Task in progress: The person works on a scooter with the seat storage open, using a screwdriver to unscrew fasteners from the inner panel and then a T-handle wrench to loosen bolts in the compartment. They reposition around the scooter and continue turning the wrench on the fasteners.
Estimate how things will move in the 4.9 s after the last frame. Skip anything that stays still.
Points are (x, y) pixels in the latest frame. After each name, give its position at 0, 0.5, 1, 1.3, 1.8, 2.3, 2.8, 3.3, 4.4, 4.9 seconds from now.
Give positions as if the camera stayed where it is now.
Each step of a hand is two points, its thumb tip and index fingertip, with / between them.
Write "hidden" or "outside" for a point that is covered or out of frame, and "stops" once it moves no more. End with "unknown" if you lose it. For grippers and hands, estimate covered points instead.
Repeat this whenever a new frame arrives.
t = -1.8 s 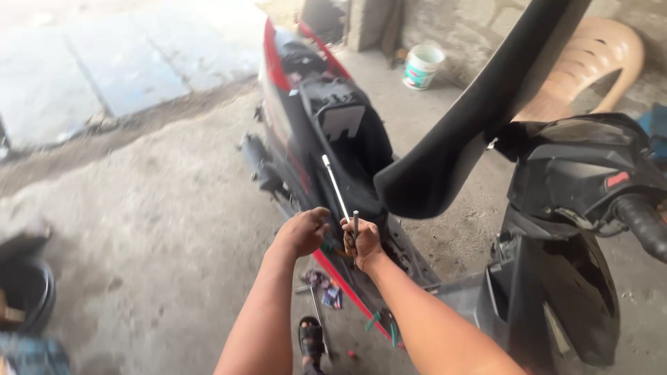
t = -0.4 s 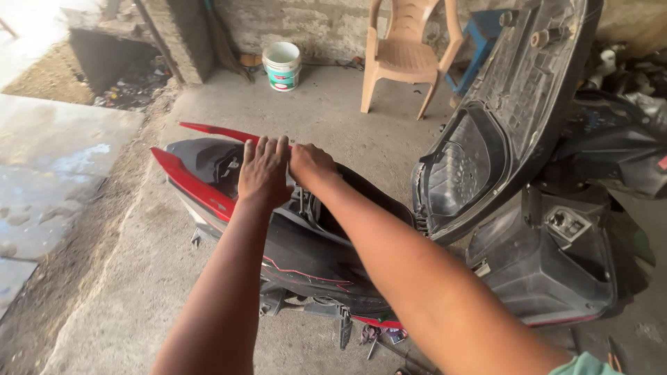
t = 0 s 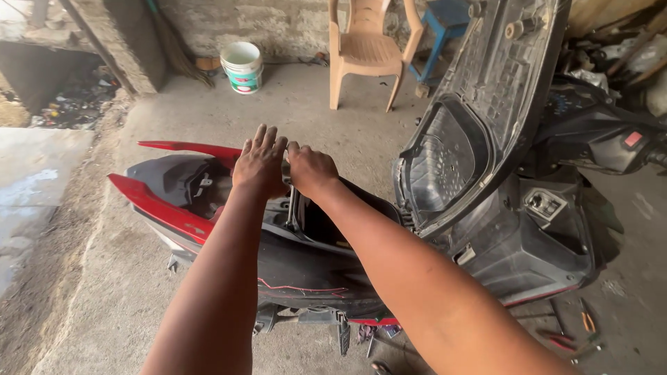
metal T-handle socket wrench: (291, 193) (287, 186) (291, 182) (293, 180) (297, 177) (290, 184) (290, 181) (287, 186) (286, 169) (277, 169)
left hand: (285, 186)/(283, 139) (285, 167)/(283, 134) (204, 188)/(200, 172) (193, 185)/(196, 173) (301, 164)/(300, 125) (297, 159)/(290, 152) (292, 157)/(281, 155) (289, 182)/(285, 137) (292, 185)/(289, 186) (284, 184)/(284, 192)
right hand: (289, 161)/(295, 153) (294, 154)/(298, 144) (207, 183)/(212, 170) (188, 195)/(194, 187) (309, 147)/(309, 142) (291, 143)/(294, 132) (288, 152)/(287, 149) (287, 160)/(292, 156) (274, 135)/(286, 159) (277, 164)/(269, 167)

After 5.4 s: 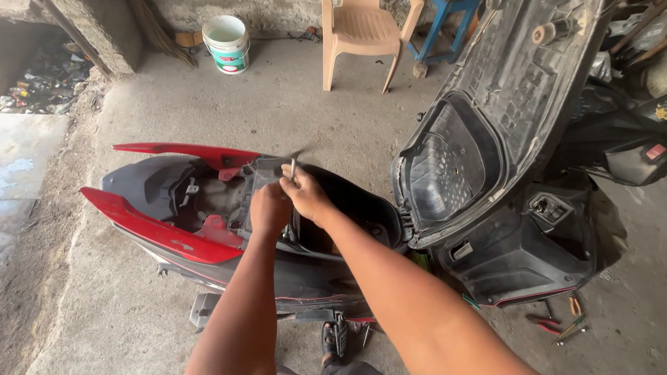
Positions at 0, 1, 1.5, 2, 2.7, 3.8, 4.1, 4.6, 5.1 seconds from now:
metal T-handle socket wrench: (292, 185) (291, 183) (289, 177) (292, 186) (284, 126) (291, 120) (291, 118) (287, 126) (285, 124)
left hand: (285, 186)/(285, 194) (290, 187)/(287, 189) (286, 183)/(286, 190) (290, 191)/(285, 182) (288, 148)/(289, 149) (292, 140)/(293, 139) (293, 139)/(293, 137) (292, 146)/(295, 142) (294, 143)/(291, 144)
right hand: (282, 179)/(282, 166) (283, 175)/(282, 167) (282, 177)/(280, 168) (282, 180)/(279, 173) (270, 122)/(272, 113) (306, 91)/(288, 103) (307, 88)/(289, 105) (296, 104)/(282, 110) (292, 96)/(277, 101)

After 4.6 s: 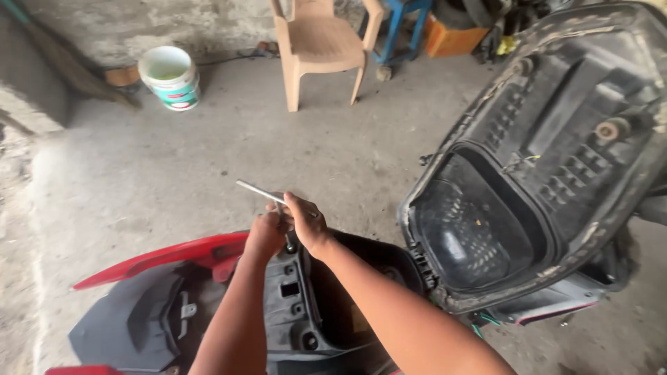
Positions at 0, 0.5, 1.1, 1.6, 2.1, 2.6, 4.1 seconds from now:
metal T-handle socket wrench: (279, 210) (277, 210) (285, 204) (285, 217) (290, 207) (295, 199) (291, 200)
left hand: (286, 225)/(288, 218) (289, 223)/(284, 222) (295, 217)/(293, 207) (291, 212)/(294, 208) (290, 219)/(295, 214) (293, 204)/(292, 207) (297, 215)/(294, 211)
right hand: (290, 194)/(273, 198) (287, 189)/(266, 193) (289, 176)/(298, 175) (289, 214)/(275, 224) (283, 198)/(270, 197) (302, 210)/(294, 190) (293, 212)/(278, 193)

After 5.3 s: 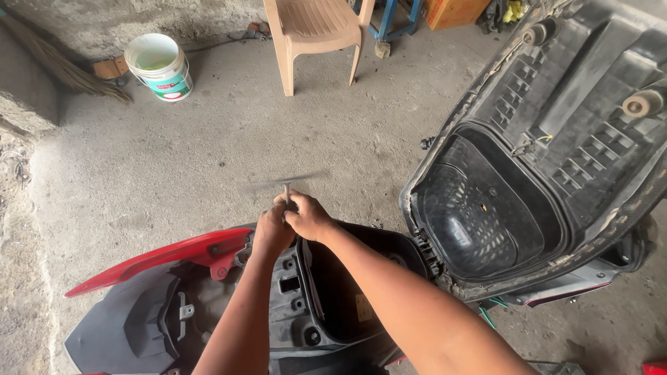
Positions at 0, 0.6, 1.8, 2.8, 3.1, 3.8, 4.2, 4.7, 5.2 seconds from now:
metal T-handle socket wrench: (288, 200) (295, 191) (333, 189) (311, 166) (268, 192) (191, 286) (229, 241) (229, 247) (269, 272)
small silver bolt: (313, 336) (313, 336) (313, 336) (313, 336) (313, 336) hidden hidden (348, 310) hidden
left hand: (290, 220)/(291, 212) (259, 261)/(259, 263) (284, 229)/(287, 235) (314, 250)/(300, 243) (298, 228)/(284, 216) (242, 254)/(256, 271) (267, 224)/(274, 242) (272, 232)/(277, 250) (289, 264)/(285, 259)
right hand: (284, 213)/(277, 204) (281, 192)/(289, 195) (324, 182)/(327, 185) (303, 162)/(308, 164) (261, 209)/(266, 205) (308, 333)/(312, 335) (317, 334)/(317, 336) (327, 284)/(339, 272) (250, 270)/(252, 267)

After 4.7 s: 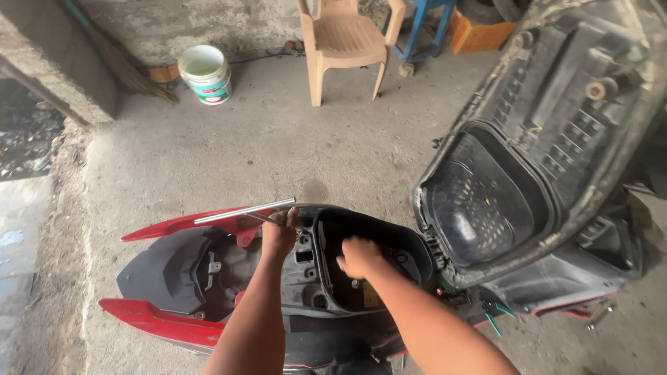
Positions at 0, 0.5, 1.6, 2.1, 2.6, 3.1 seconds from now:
metal T-handle socket wrench: (258, 217) (291, 237) (317, 301) (349, 264) (367, 299) (367, 296)
left hand: (295, 208)/(298, 225) (307, 236)/(304, 233) (293, 291)/(293, 273) outside outside (344, 275)/(335, 273)
right hand: (339, 262)/(350, 253) (278, 222)/(278, 226) (381, 286)/(355, 312) (351, 258)/(358, 299) (356, 302)/(371, 299) (354, 304)/(372, 297)

